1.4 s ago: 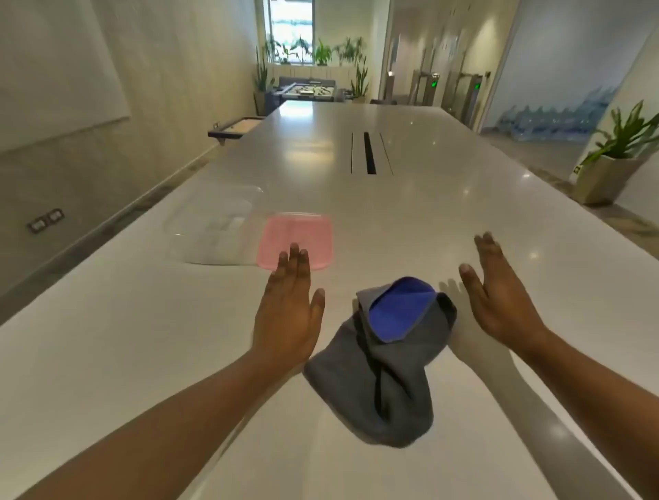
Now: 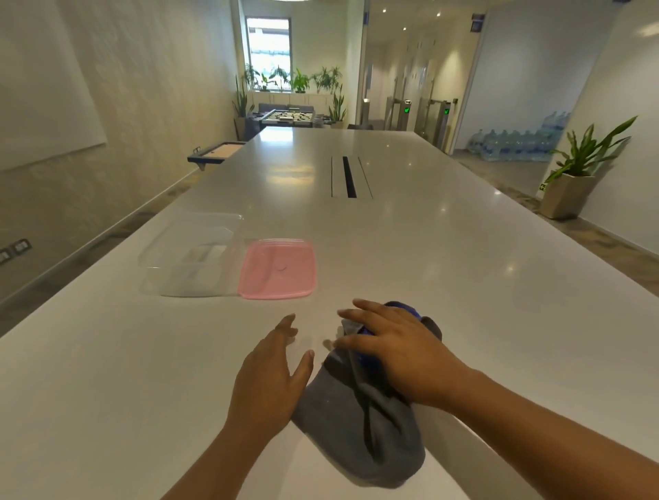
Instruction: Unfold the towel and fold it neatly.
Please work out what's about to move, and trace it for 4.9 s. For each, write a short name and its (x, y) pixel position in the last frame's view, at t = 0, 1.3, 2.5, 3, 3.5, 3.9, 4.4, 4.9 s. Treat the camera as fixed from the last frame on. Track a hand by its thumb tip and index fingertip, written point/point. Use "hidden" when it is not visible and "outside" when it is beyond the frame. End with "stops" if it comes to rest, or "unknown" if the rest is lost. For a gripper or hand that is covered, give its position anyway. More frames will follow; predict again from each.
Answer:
blue and gray towel: (366, 402) (372, 409) (372, 238) (431, 189) (412, 292) (370, 340) (370, 380) (369, 384)
left hand: (314, 349)/(294, 312) (417, 335)/(400, 314) (312, 65)/(326, 65) (281, 25)/(280, 4) (274, 114)/(272, 101) (276, 251)/(283, 238) (269, 382)/(282, 371) (287, 435)/(283, 410)
right hand: (361, 359)/(331, 338) (398, 314)/(391, 323) (515, 185)/(506, 180) unknown

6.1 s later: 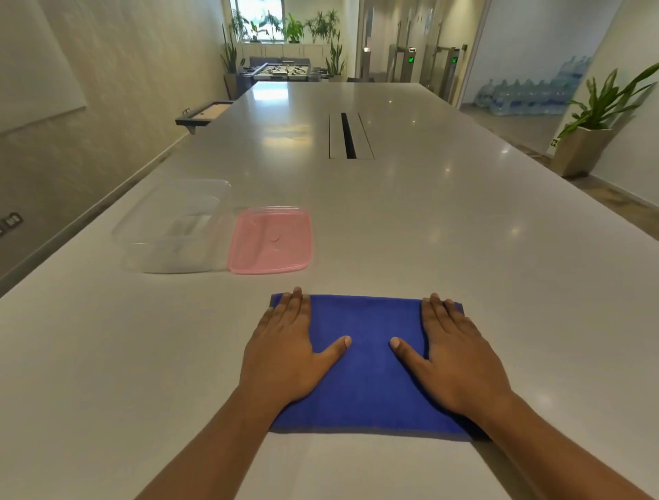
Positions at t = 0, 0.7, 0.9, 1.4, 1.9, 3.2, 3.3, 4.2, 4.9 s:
blue and gray towel: (371, 363) (372, 370) (369, 366) (384, 328) (385, 313) (407, 330) (400, 357) (387, 372) (388, 386)
left hand: (345, 336)/(304, 286) (392, 314)/(380, 298) (388, 292)/(384, 294) (357, 221)/(367, 234) (321, 229)/(321, 235) (328, 272)/(325, 240) (332, 301)/(316, 268) (331, 343)/(327, 324) (364, 356)/(360, 329)
right hand: (398, 336)/(426, 294) (407, 337)/(422, 299) (426, 340)/(436, 305) (433, 295)/(387, 315) (448, 282)/(425, 280) (450, 275)/(460, 279) (433, 295)/(439, 290) (432, 395)/(414, 365) (408, 349)/(403, 331)

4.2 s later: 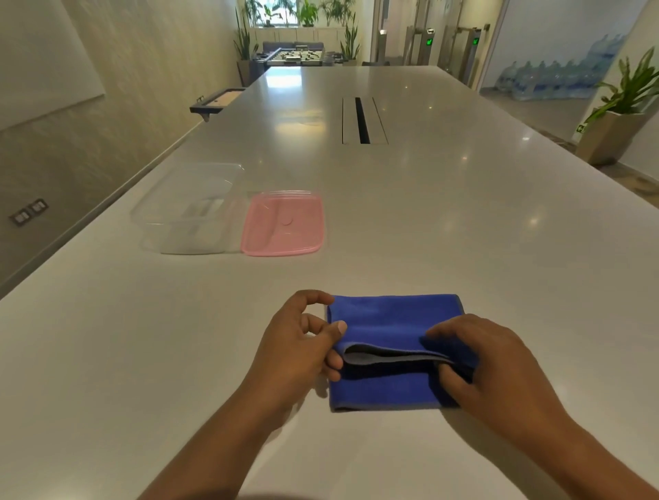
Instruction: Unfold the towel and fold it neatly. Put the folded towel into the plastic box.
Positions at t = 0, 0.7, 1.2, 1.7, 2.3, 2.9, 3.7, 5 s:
blue and gray towel: (396, 350) (397, 364) (386, 362) (384, 362) (348, 322) (192, 300) (156, 191) (199, 217)
left hand: (341, 321)/(338, 303) (374, 334)/(371, 309) (382, 348)/(359, 297) (357, 323)/(321, 290) (314, 263)/(309, 257) (134, 279)/(119, 269) (136, 201)/(128, 168) (151, 218)/(144, 206)
right hand: (442, 375)/(424, 345) (418, 328)/(414, 311) (381, 335)/(398, 290) (399, 318)/(424, 283) (282, 396)/(273, 440) (216, 293)/(251, 247) (183, 197)/(193, 158) (193, 239)/(189, 211)

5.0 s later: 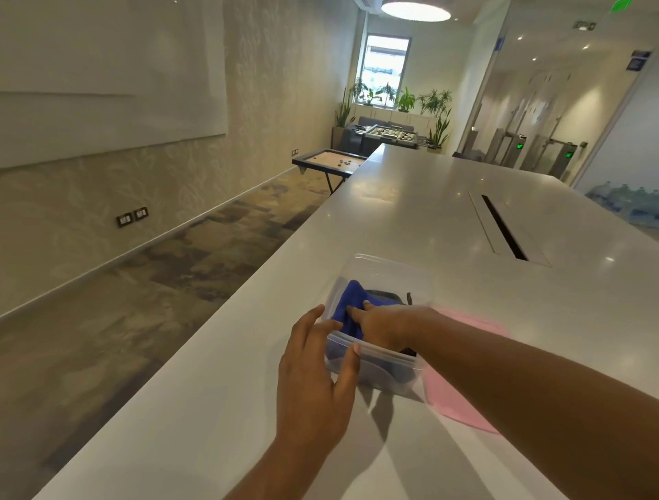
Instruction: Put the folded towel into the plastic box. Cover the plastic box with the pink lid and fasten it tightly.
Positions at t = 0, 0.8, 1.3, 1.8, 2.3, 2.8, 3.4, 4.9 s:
blue and gray towel: (366, 325) (366, 325) (382, 328) stops
pink plastic lid: (463, 376) (463, 376) (471, 366) (486, 346) (530, 308) (514, 290) (408, 311) (389, 305)
left hand: (357, 344)/(333, 312) (359, 347)/(342, 316) (366, 352)/(349, 323) (364, 353)/(347, 323) (364, 350)/(347, 322) (365, 350)/(350, 322) (367, 353)/(334, 313) (356, 336)/(346, 315)
right hand: (354, 352)/(346, 307) (337, 338)/(343, 301) (453, 354)/(465, 360) (459, 361)/(465, 375) (574, 314)/(583, 322) (553, 331)/(583, 321) (449, 343)/(466, 325) (435, 337)/(431, 337)

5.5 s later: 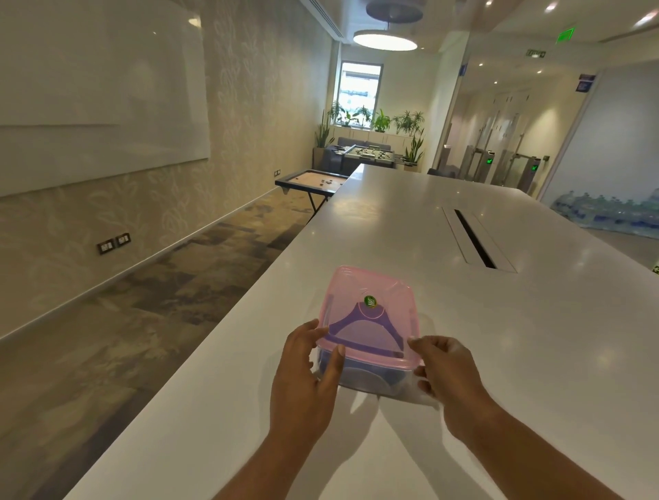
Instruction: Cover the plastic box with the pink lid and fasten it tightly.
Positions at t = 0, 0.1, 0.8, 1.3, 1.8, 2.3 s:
pink plastic lid: (369, 315) (369, 315) (371, 319) (370, 318) (377, 322) (376, 326)
right hand: (409, 337)/(416, 340) (410, 312)/(427, 308) (336, 259)/(349, 270) (340, 260)/(348, 269) (375, 264)/(382, 283) (371, 295)/(378, 282)

